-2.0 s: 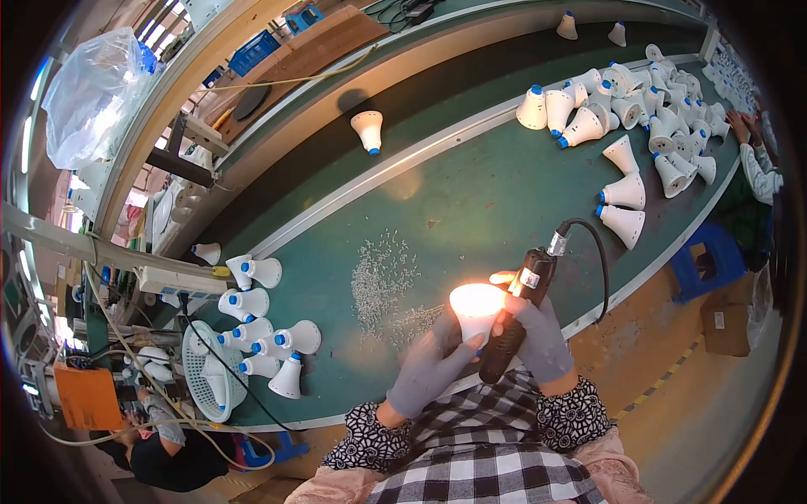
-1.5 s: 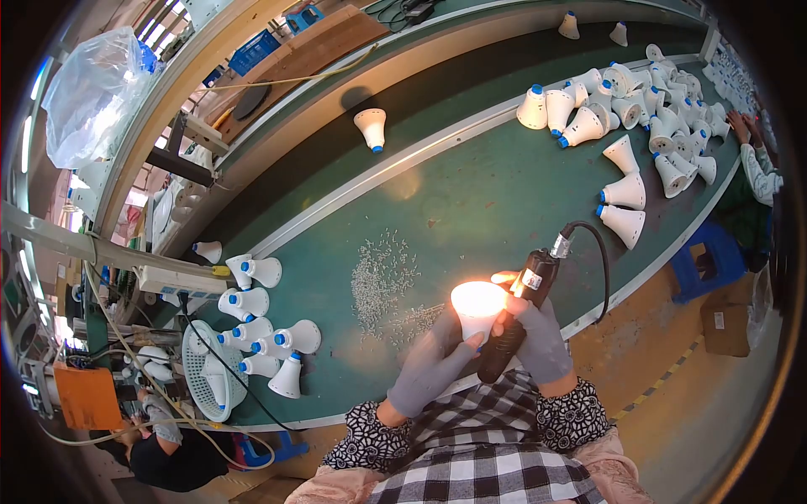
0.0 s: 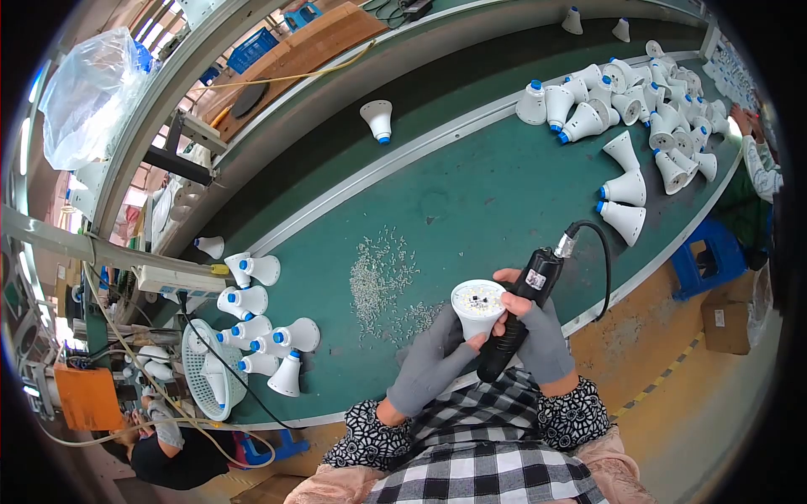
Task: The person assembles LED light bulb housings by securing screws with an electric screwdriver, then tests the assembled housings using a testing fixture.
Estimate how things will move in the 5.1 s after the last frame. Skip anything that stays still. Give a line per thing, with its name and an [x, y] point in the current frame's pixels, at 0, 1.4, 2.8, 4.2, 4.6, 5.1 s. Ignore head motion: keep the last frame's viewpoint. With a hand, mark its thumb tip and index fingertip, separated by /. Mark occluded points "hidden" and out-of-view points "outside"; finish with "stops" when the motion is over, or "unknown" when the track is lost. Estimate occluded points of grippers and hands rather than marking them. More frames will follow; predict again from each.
black electric screwdriver: [521, 311] [567, 250] [543, 278] stops
white bulb housing with blue cap: [478, 309] [453, 191] stops
white bulb housing with blue cap: hidden hidden [422, 255] [408, 265] stops
left hand: [484, 337]/[479, 302] outside [419, 256]/[417, 233] [394, 254]/[408, 241] stops
right hand: [506, 296]/[498, 277] [556, 248]/[537, 239] stops

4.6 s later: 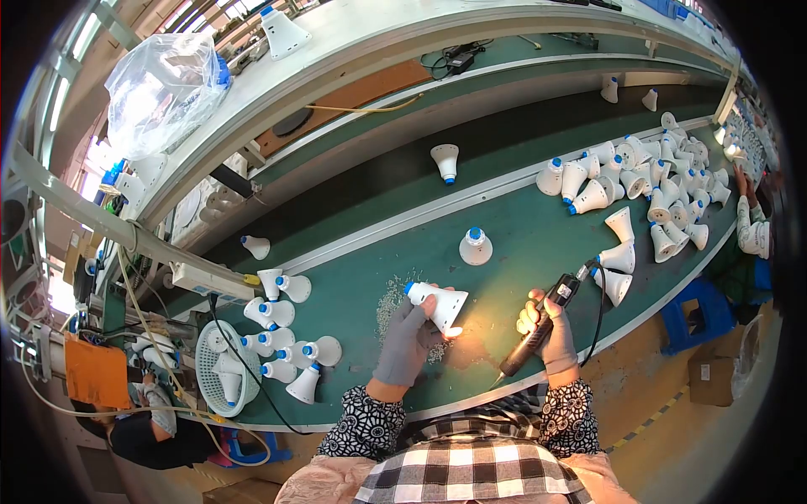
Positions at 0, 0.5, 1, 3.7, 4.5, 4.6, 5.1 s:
white bulb housing with blue cap: [438, 305] [440, 304] [439, 304] [537, 214] stops
white bulb housing with blue cap: [284, 33] [284, 33] [284, 33] [335, 217] [403, 310] stops
left hand: [430, 298]/[440, 290] [434, 296]/[441, 287] [434, 297]/[439, 286] [348, 216]/[381, 212] [403, 306]/[424, 294] [401, 305]/[422, 296] [393, 304]/[413, 298]

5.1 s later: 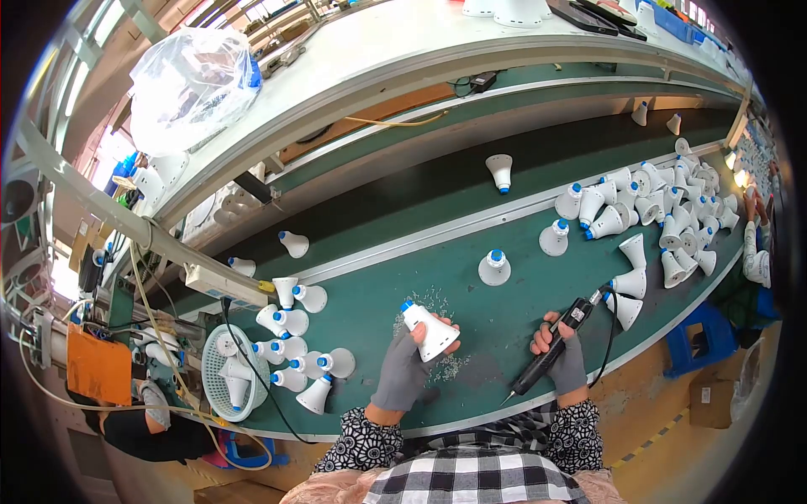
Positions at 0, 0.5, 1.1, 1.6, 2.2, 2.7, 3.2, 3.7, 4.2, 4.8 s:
white bulb housing with blue cap: [430, 331] [428, 332] [427, 333] [427, 334] [461, 233] [521, 226] [554, 252] stops
white bulb housing with blue cap: [499, 171] [499, 171] [499, 171] [499, 171] [499, 171] [499, 171] [499, 171] [496, 170] [436, 202] [420, 219]
left hand: [418, 323]/[436, 317] [421, 324]/[432, 316] [421, 327]/[430, 315] [421, 328]/[430, 316] [469, 232]/[469, 223] [530, 235]/[526, 214] [536, 220]/[549, 205] [512, 165]/[513, 159] [418, 176]/[450, 188] [409, 204]/[426, 215]

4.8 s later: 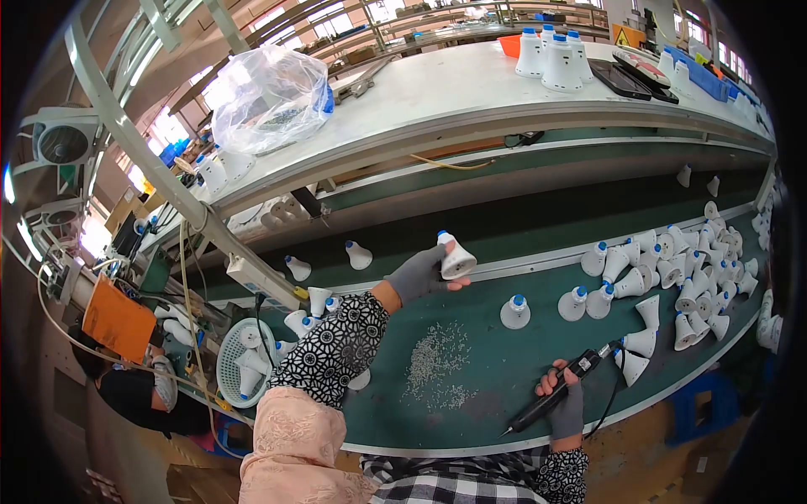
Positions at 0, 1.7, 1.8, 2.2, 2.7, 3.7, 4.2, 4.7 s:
white bulb housing with blue cap: [455, 257] [503, 242] stops
white bulb housing with blue cap: [235, 161] hidden [246, 156] [367, 332] [455, 373] [460, 384] [452, 376] [452, 376]

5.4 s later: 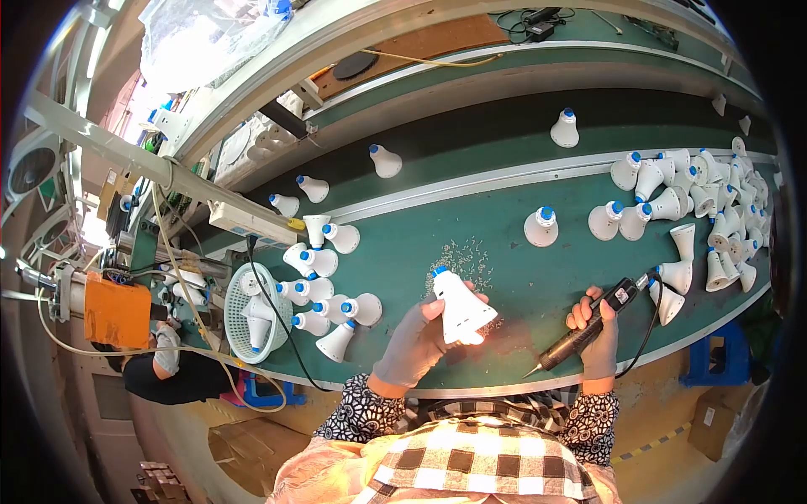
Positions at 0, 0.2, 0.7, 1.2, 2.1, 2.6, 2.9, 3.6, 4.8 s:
white bulb housing with blue cap: [462, 306] [461, 308] [453, 305] [449, 303] [449, 301] [446, 304] [445, 303] [446, 305] [441, 300]
left hand: [441, 301]/[469, 286] [439, 303]/[469, 286] [430, 300]/[458, 284] [428, 305]/[455, 283] [426, 297]/[453, 280] [422, 301]/[451, 282] [423, 299]/[451, 282] [427, 302]/[449, 283] [428, 301]/[443, 276]

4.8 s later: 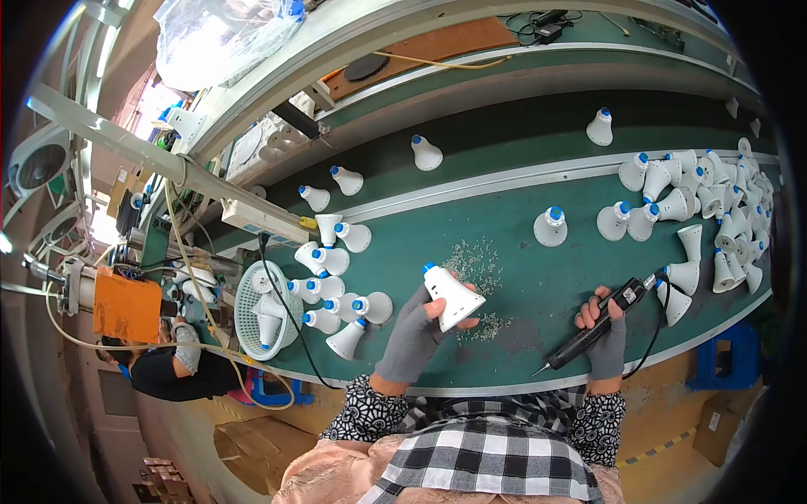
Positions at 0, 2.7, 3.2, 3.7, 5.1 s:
white bulb housing with blue cap: [451, 297] [576, 133] stops
white bulb housing with blue cap: [187, 122] hidden [460, 316] [470, 325] [479, 314]

